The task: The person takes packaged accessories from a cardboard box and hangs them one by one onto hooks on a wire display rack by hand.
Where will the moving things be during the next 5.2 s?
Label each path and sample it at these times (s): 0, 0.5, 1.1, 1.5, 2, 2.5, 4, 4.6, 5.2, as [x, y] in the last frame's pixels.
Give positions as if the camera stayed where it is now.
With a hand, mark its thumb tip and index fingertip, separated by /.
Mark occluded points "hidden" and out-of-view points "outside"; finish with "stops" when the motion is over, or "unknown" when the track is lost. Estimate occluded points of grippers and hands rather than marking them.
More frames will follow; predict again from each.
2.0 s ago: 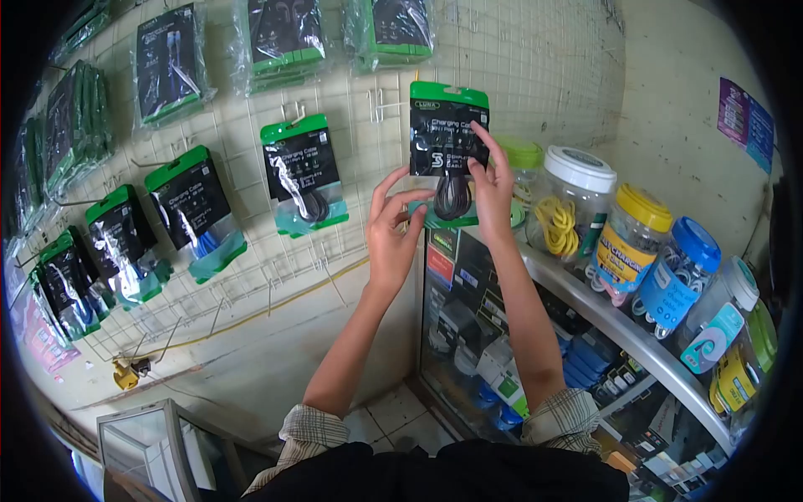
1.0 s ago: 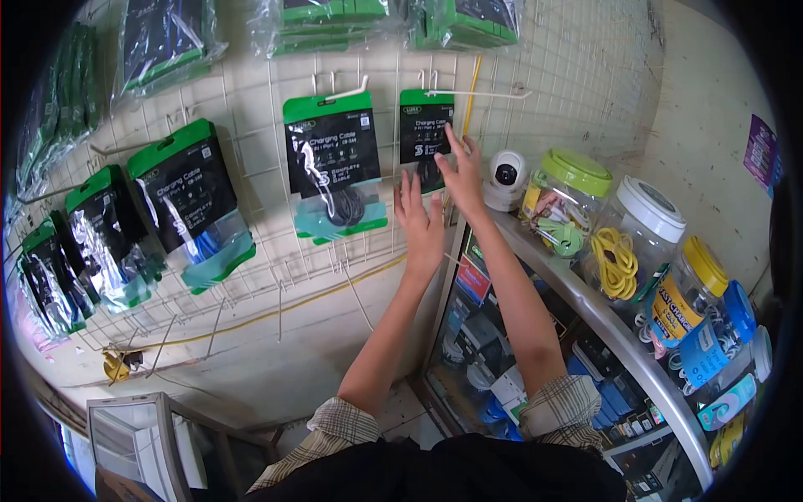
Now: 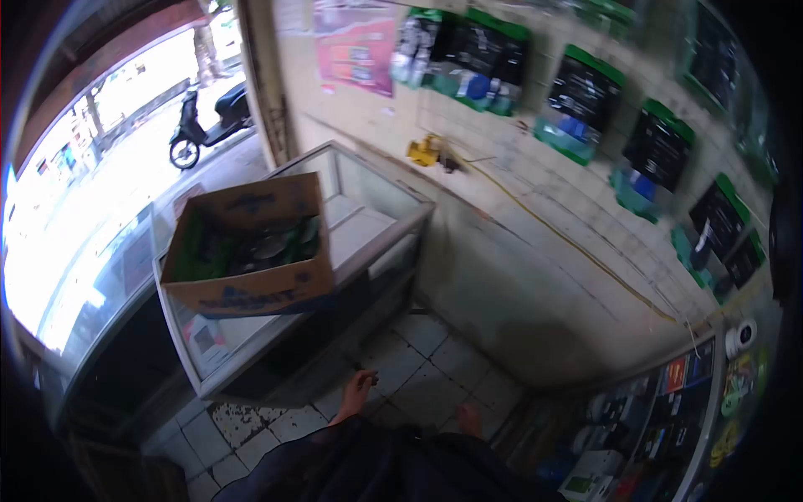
black and green charging cable pack: hidden [209, 262] [270, 241] [252, 228] [231, 234] [569, 388] [749, 290] [744, 272] [747, 268]
left hand: [368, 378]/[373, 372] [208, 313]/[211, 306] [259, 249]/[259, 235] [249, 230]/[249, 215] [249, 244]/[249, 233] [537, 379]/[560, 385] [725, 328]/[737, 291] [717, 320]/[724, 284] [472, 372]/[483, 368]
right hand: [457, 408]/[454, 406] [335, 270]/[328, 263] [283, 237]/[288, 216] [270, 211]/[270, 209] [381, 206]/[372, 208] [574, 391]/[599, 353] [744, 298]/[764, 289] [735, 292]/[755, 287] [487, 423]/[485, 418]

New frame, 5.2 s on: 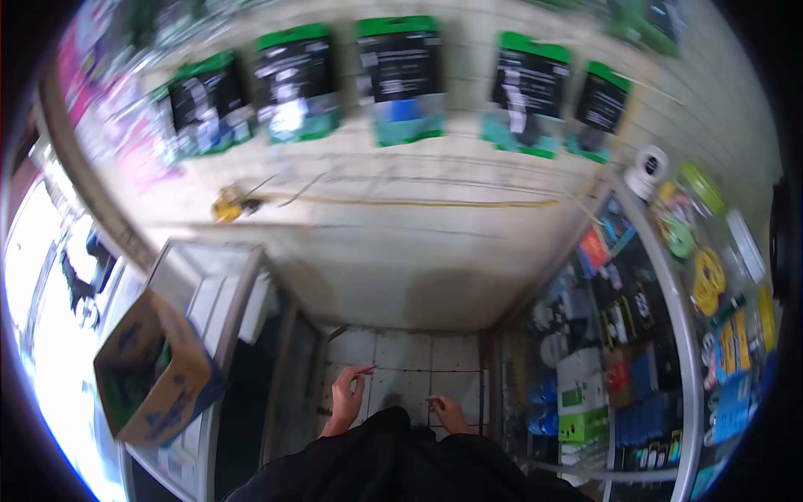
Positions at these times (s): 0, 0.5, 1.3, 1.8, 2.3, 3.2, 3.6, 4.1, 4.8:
black and green charging cable pack: hidden [160, 371] [165, 358] [140, 359] [112, 350] [602, 201] [674, 155] [619, 122] [599, 112]
left hand: [363, 376]/[370, 368] [251, 427]/[250, 420] [165, 369]/[156, 355] [143, 361]/[137, 349] [128, 365]/[118, 358] [565, 251]/[573, 183] [649, 190]/[659, 129] [605, 163]/[606, 111] [594, 197]/[603, 153]
right hand: [431, 403]/[426, 399] [305, 395]/[304, 393] [165, 355]/[154, 340] [137, 345]/[132, 343] [120, 323]/[120, 304] [612, 229]/[647, 190] [677, 176]/[701, 158] [621, 138]/[640, 121] [613, 168]/[628, 151]

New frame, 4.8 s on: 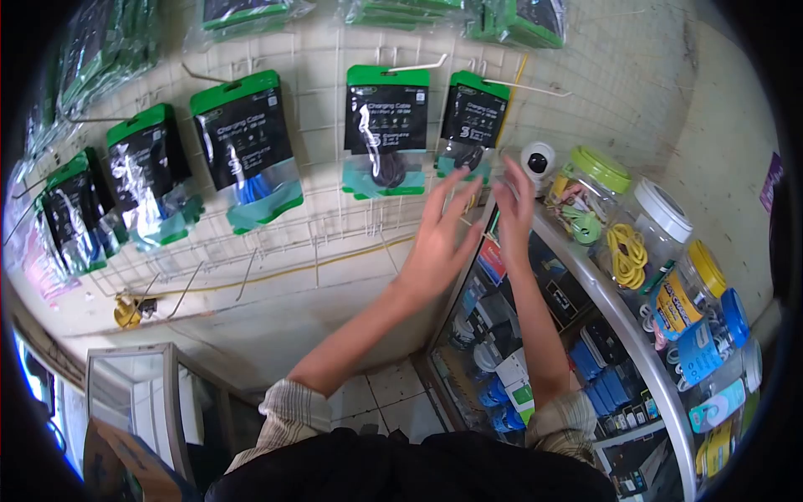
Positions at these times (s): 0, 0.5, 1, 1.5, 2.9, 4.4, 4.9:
black and green charging cable pack: hidden hidden [136, 498] [136, 498] [224, 429] [546, 151] [515, 137]
left hand: [478, 227]/[479, 180] [314, 493]/[313, 488] outside unknown
right hand: [494, 185]/[508, 161] [401, 470]/[401, 468] [322, 452]/[322, 449] unknown

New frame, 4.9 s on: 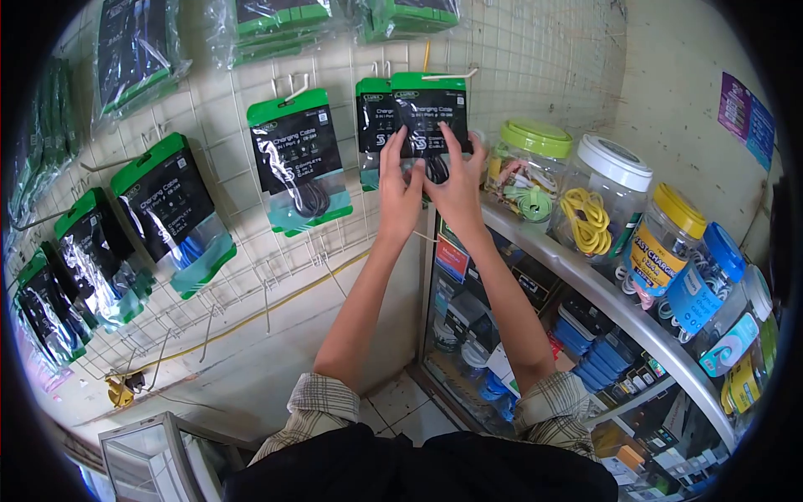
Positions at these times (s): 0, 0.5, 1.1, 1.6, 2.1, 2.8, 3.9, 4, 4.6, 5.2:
black and green charging cable pack: [429, 132] [390, 133] stops
black and green charging cable pack: hidden hidden hidden hidden hidden hidden [361, 373] [406, 351] [485, 132] [410, 137]
left hand: [419, 166]/[406, 128] [399, 185]/[370, 152] [352, 487]/[354, 479] outside unknown
right hand: [418, 170]/[449, 123] [395, 182]/[414, 135] [403, 477]/[397, 473] [381, 501]/[378, 496] unknown

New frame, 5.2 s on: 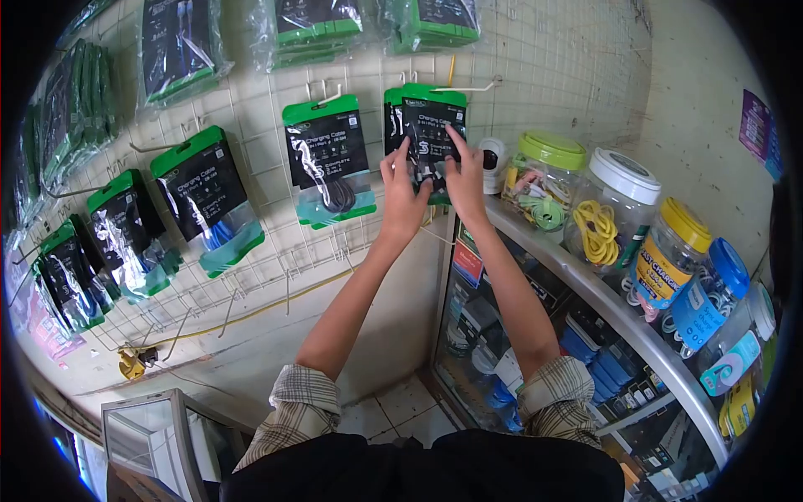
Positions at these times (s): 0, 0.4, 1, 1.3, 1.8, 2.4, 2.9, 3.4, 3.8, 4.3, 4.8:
green Country Music pack: hidden hidden hidden hidden [163, 496] [164, 498] [142, 499] [173, 496] [167, 422] [163, 388] [176, 342]
left hand: [428, 182]/[408, 137] [427, 192]/[395, 155] [387, 401]/[386, 386] outside/[329, 501] outside outside unknown
right hand: [448, 160]/[449, 127] [427, 171]/[437, 131] [407, 436]/[397, 434] [449, 468]/[447, 467] [347, 494]/[345, 492] outside outside outside/[141, 481] [172, 447]/[159, 419] [167, 403]/[156, 379] [189, 360]/[174, 332]

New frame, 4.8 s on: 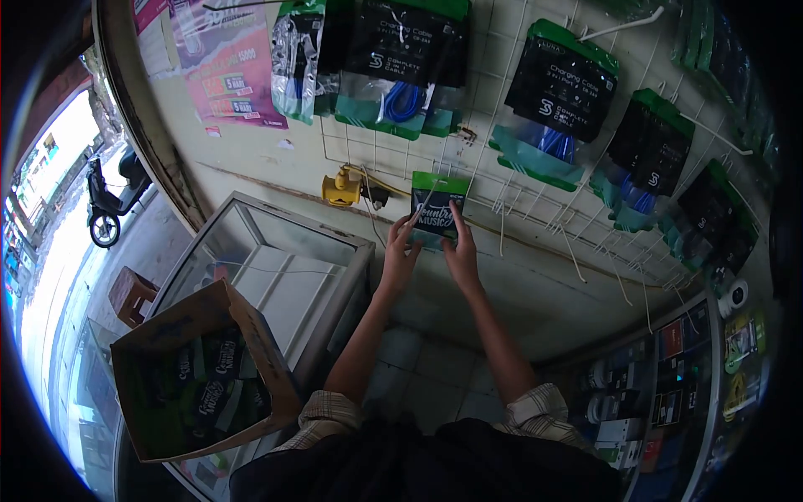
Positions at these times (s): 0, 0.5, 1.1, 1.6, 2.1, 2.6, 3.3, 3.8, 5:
green Country Music pack: [227, 356] [227, 356] [225, 355] [211, 367] [355, 341] [414, 267] [436, 214] stops
left hand: [421, 243]/[416, 214] [354, 348]/[348, 316] [225, 384]/[223, 363] [209, 377]/[204, 359] [361, 384]/[377, 374] [399, 302]/[389, 272] [422, 256]/[417, 221] [416, 286]/[406, 249] [218, 417]/[203, 395]
right hand: [442, 240]/[453, 204] [351, 319]/[348, 290] [253, 370]/[250, 362] [224, 376]/[220, 367] [393, 363]/[411, 289] [432, 293]/[436, 268] [437, 252]/[450, 215] [433, 283]/[448, 247] [224, 374]/[219, 354]

